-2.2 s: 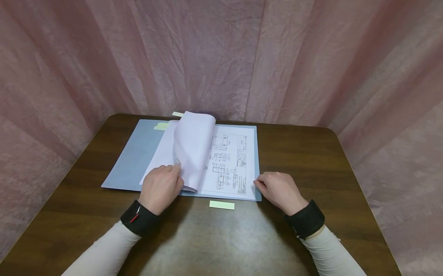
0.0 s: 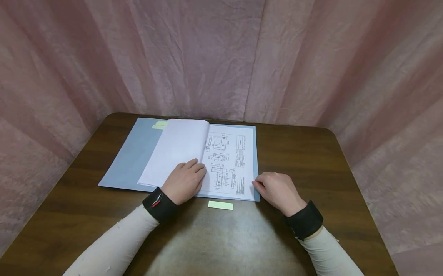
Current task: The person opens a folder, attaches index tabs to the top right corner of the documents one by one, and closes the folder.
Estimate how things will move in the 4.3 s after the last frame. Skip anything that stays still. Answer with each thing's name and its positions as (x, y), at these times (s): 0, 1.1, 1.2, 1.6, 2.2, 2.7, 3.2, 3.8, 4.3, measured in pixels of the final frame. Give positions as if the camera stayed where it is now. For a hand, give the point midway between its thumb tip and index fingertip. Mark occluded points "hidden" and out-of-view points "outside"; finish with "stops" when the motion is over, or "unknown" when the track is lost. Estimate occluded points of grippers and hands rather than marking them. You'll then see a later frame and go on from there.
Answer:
left hand: (203, 175) (207, 177) (209, 179) (216, 193) (218, 207) stops

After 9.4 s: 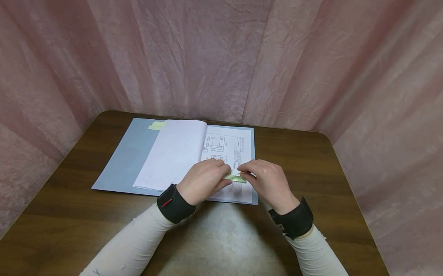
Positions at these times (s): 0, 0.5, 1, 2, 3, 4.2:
pad of light green index tabs: (235, 179) (235, 180) (235, 180) (226, 184) (221, 207) (219, 208)
light green index tab: (235, 174) (235, 174) (234, 175) (237, 166) (242, 165) hidden
left hand: (227, 180) (227, 181) (227, 181) (219, 186) (214, 207) unknown

